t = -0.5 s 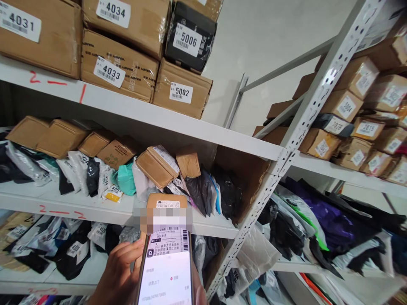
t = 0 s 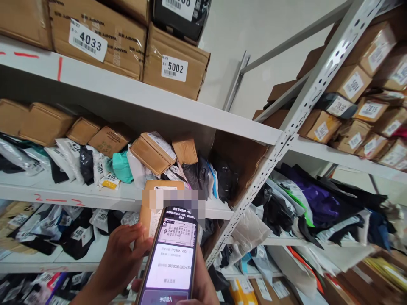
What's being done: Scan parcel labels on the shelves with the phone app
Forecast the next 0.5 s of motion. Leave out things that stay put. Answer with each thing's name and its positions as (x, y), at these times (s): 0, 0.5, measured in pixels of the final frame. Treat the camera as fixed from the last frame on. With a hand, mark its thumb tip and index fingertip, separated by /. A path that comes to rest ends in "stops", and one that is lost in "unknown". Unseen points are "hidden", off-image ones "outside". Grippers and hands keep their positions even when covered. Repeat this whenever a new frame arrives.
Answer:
right hand: outside/(174, 228) (183, 259)/(186, 227)

